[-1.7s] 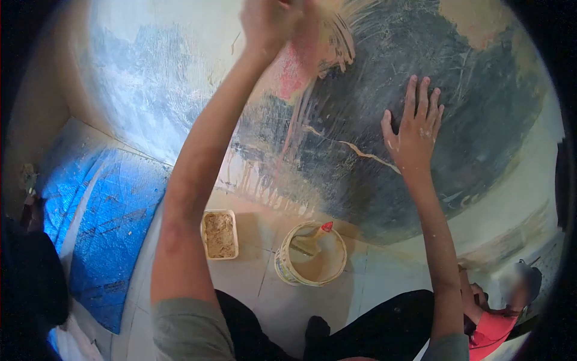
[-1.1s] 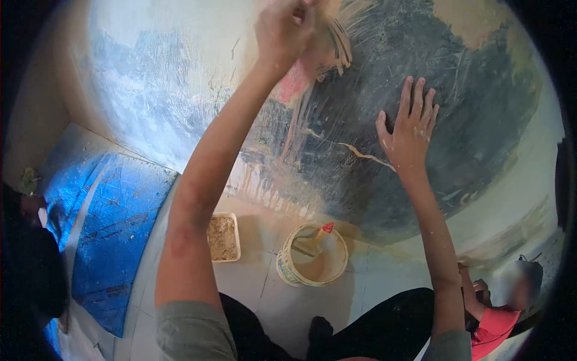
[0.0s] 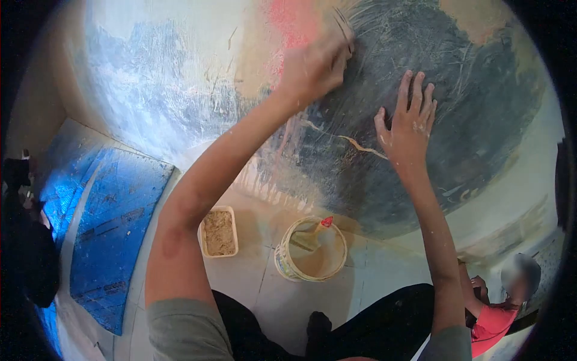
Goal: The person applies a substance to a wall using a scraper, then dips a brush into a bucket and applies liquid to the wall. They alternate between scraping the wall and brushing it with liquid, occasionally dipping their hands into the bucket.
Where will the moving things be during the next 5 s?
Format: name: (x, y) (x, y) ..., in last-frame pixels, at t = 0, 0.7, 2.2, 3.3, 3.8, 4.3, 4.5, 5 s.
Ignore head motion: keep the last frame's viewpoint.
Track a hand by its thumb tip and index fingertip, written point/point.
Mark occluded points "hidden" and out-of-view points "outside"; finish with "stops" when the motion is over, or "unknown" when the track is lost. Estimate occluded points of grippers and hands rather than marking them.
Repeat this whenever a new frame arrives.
small flat reddish-brown scraper: (343, 38) (330, 36) (323, 38) (309, 7) (314, 2) (352, 38) (354, 34) (359, 25)
left hand: (336, 43)/(339, 41) (327, 54)/(327, 47) (310, 46)/(307, 43) (314, 25)/(307, 25) (316, 13)/(308, 11) (343, 36)/(334, 36) outside outside

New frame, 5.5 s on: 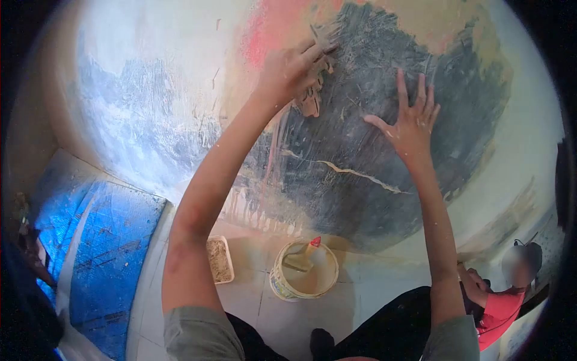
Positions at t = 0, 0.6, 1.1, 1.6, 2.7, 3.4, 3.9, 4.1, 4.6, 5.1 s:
small flat reddish-brown scraper: (328, 50) (277, 15) (327, 49) (322, 44) (387, 57) (388, 65) (378, 71) (380, 78) (366, 73) (297, 36)
left hand: (317, 56)/(313, 51) (293, 20)/(286, 21) (311, 52)/(313, 38) (307, 51)/(308, 42) (389, 58)/(382, 49) (396, 78)/(379, 69) (380, 79)/(364, 70) (382, 82)/(368, 72) (361, 67)/(351, 61) (224, 65)/(216, 49)
right hand: (369, 116)/(398, 72) (373, 134)/(400, 73) (371, 134)/(399, 73) (370, 134)/(397, 75) (386, 82)/(383, 73) (373, 100)/(377, 83) (368, 105)/(372, 94) (364, 105)/(368, 95) (368, 94)/(367, 85) (325, 70)/(309, 41)

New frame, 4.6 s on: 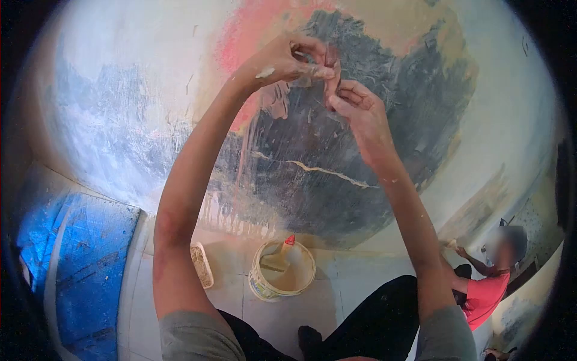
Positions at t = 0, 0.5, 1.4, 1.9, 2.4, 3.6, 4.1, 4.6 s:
small flat reddish-brown scraper: (332, 76) (269, 43) (274, 54) (274, 54) (269, 56) (283, 70) hidden hidden
left hand: (328, 71)/(319, 66) (198, 70)/(192, 55) (211, 75)/(193, 57) (223, 65)/(204, 45) (216, 56)/(196, 35) (252, 78)/(251, 51) unknown
right hand: (334, 94)/(333, 87) (293, 74)/(280, 48) (306, 83)/(281, 45) (304, 81)/(282, 46) (299, 63)/(284, 30) (293, 104)/(280, 76) unknown

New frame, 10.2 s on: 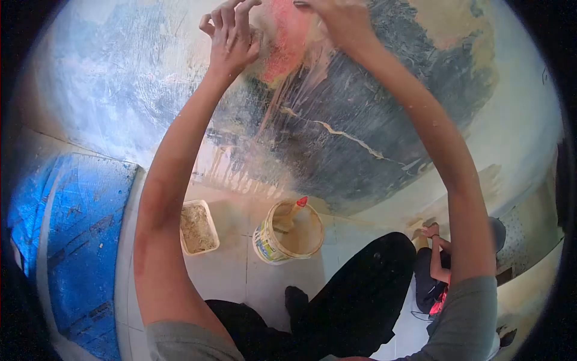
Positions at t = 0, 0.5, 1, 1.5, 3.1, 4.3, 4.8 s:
small flat reddish-brown scraper: (304, 5) (304, 24) (327, 47) (347, 71) hidden (312, 143) (301, 126)
left hand: (250, 28)/outside (256, 32)/(267, 3) (261, 29)/(264, 6) (287, 36)/(299, 14) unknown
right hand: (312, 22)/(301, 13) (307, 24)/(297, 16) (309, 5)/outside (348, 70)/(344, 69) unknown

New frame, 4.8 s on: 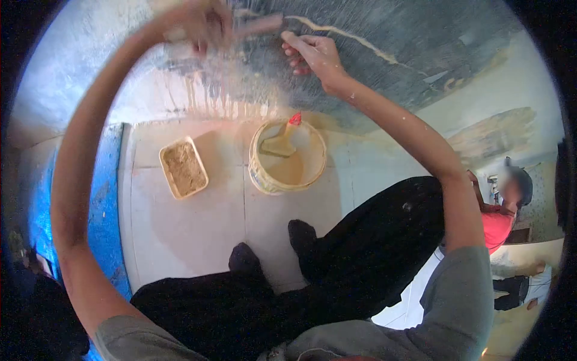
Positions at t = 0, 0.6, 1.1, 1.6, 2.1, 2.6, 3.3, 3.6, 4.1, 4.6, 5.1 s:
small flat reddish-brown scraper: (260, 26) outside hidden hidden hidden outside outside outside outside hidden outside
right hand: (287, 36)/(286, 51) (289, 168)/(291, 164) (289, 179)/(289, 176) (285, 184)/(283, 180) (277, 166)/(278, 162) (281, 137)/(281, 133) outside outside outside unknown

